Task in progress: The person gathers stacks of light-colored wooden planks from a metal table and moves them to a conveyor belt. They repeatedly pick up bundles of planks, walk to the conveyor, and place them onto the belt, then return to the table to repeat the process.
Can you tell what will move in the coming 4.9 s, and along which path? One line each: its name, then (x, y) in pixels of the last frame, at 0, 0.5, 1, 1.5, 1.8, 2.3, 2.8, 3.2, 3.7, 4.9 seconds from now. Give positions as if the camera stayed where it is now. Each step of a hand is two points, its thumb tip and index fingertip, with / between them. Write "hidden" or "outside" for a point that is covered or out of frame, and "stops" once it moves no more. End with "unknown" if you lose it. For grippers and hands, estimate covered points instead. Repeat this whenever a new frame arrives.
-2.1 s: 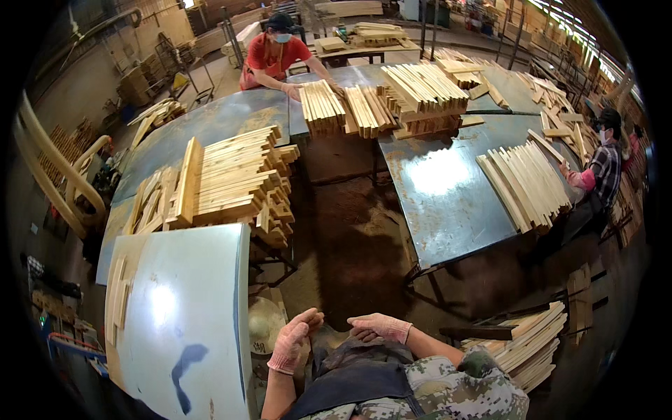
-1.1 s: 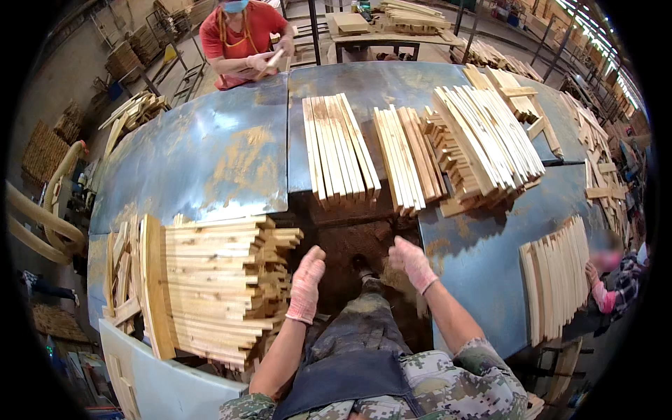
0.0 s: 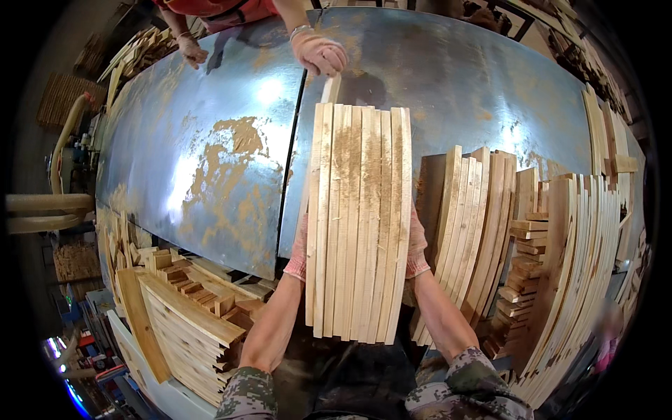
bundle of sawdust-stained planks: (360, 223) (360, 295) (265, 419) outside outside outside outside outside outside outside
left hand: (301, 216)/(321, 214) (315, 270)/(345, 268) (216, 380)/(244, 345) outside outside outside outside outside outside outside
right hand: (411, 206)/(402, 195) (437, 263)/(423, 248) (310, 346)/(304, 336) outside outside (173, 410)/(177, 410) (167, 419)/(175, 414) outside outside outside

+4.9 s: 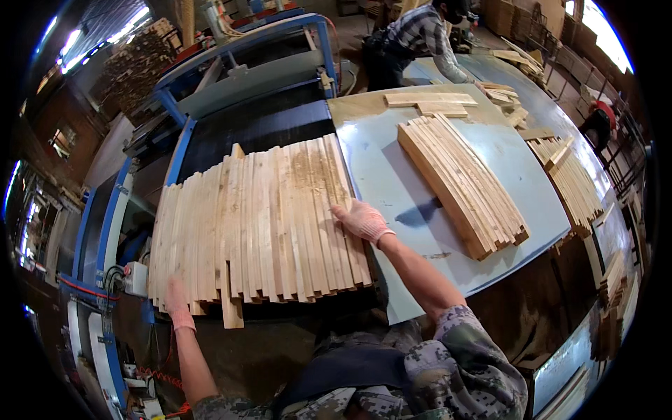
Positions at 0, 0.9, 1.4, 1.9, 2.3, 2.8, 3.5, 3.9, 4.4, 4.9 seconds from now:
bundle of sawdust-stained planks: (323, 218) (260, 145) (260, 145) (260, 145) (260, 145) (260, 145) (260, 145) hidden hidden hidden
bundle of pale knotty planks: (462, 184) (462, 184) (462, 184) (462, 184) (462, 184) (463, 187) (452, 206) (445, 206) (415, 215) (236, 250)
left hand: (176, 282)/(177, 277) (144, 283)/(125, 282) (211, 327)/(222, 315) (304, 325)/(328, 323) (357, 305)/(379, 301) (414, 277)/(407, 259) (422, 238)/(407, 220) (430, 253)/(410, 232) (413, 240)/(383, 220) (234, 278)/(214, 253)
right hand: (334, 209)/(347, 213) (354, 201)/(364, 211) (362, 200)/(358, 213) (398, 230)/(397, 225) (489, 178)/(497, 166) (478, 163)/(478, 179) (463, 185)/(462, 199) (466, 195)/(463, 202) (441, 193)/(438, 200) (259, 236)/(267, 235)

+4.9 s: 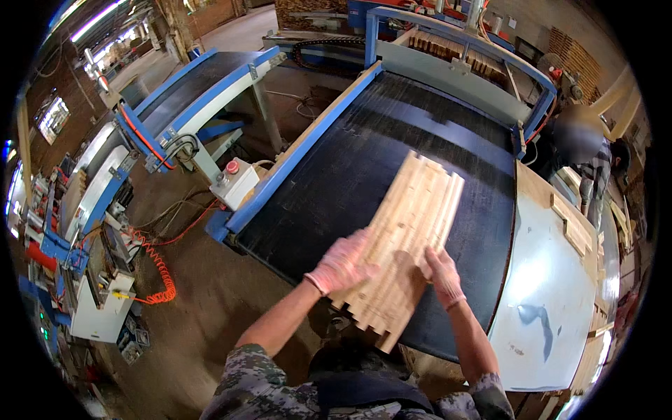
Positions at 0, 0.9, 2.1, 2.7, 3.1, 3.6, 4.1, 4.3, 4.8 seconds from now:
bundle of pale knotty planks: (404, 247) (313, 192) hidden hidden hidden hidden hidden hidden (301, 186)
left hand: (376, 269)/(367, 227) (313, 217)/(311, 199) outside outside outside/(537, 418) outside unknown
right hand: (429, 247)/(425, 246) (340, 328)/(344, 324) outside outside unknown

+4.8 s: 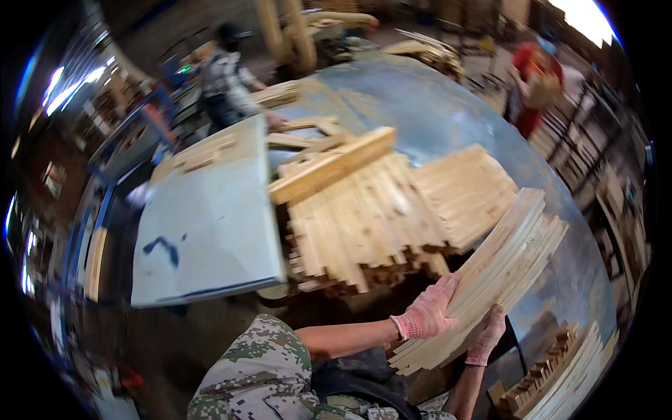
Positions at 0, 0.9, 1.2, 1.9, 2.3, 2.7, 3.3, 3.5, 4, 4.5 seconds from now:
bundle of cream and tan planks: (486, 281) (180, 267) (147, 257) (108, 260) (103, 260) (106, 254) stops
left hand: (455, 321)/(454, 272) (170, 285)/(167, 282) (141, 263)/(134, 259) (106, 263)/(100, 260) (103, 266)/(98, 263) (97, 276)/(108, 272) (198, 366)/(211, 362) (222, 377)/(235, 372) (306, 412)/(315, 408) outside
right hand: (501, 309)/(492, 301) (177, 266)/(185, 258) (144, 255)/(150, 243) (108, 265)/(116, 252) (101, 273)/(106, 270) (158, 336)/(168, 338) (236, 414)/(234, 411) (244, 418)/(240, 418) outside outside

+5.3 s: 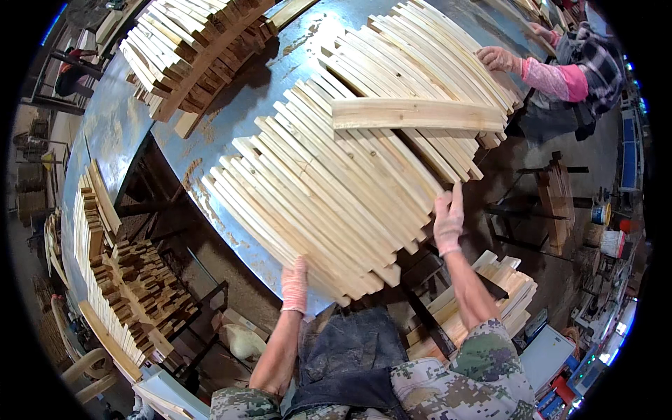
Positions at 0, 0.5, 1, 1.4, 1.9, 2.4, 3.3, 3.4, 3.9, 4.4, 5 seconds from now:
wide bundle of pale planks: (320, 194) (293, 205) (291, 205) (319, 197) (299, 216) (302, 270) outside outside outside outside outside
single pale flat plank: (417, 114) (405, 152) (407, 71) (407, 71) hidden hidden hidden hidden hidden hidden hidden
left hand: (296, 257)/(296, 258) (239, 247)/(240, 248) (241, 250)/(242, 249) (290, 255)/(264, 243) (279, 234)/(268, 228) (278, 271)/(277, 259) outside outside outside outside outside
right hand: (439, 199)/(457, 186) (381, 217)/(386, 203) (391, 160)/(392, 144) (417, 147)/(409, 143) (411, 151)/(396, 157) (402, 193)/(390, 195) (200, 397)/(208, 391) (195, 406)/(200, 403) outside outside outside

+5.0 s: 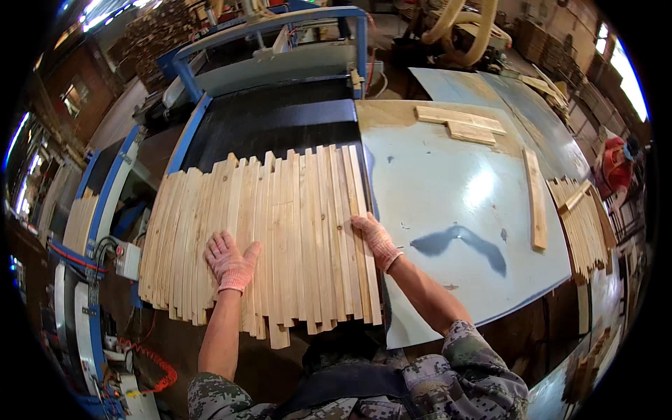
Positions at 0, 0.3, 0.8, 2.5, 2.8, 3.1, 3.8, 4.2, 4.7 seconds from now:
bundle of pale knotty planks: (173, 241) (173, 241) (163, 233) (312, 151) (312, 151) (312, 151) (312, 151) hidden hidden
wide bundle of pale planks: (308, 241) (311, 244) (296, 245) (372, 132) (372, 132) (372, 132) (372, 132) hidden hidden
single yellowish plank: (536, 199) (536, 199) (536, 199) (530, 225) (513, 256) (489, 258) (405, 224) (394, 223) hidden
left hand: (254, 245)/(220, 232) (247, 243)/(216, 231) (165, 266)/(138, 267) (434, 299)/(434, 284) (485, 291)/(473, 284) (499, 300)/(488, 284) (415, 266)/(409, 254) (409, 256)/(392, 234) (497, 342)/(498, 331)
right hand: (356, 217)/(353, 219) (348, 224)/(360, 235) (372, 233)/(367, 227) (529, 271)/(522, 263) (514, 311)/(500, 299) (479, 324)/(468, 322) (452, 358)/(443, 357) (446, 376)/(438, 374) (483, 400)/(478, 406)

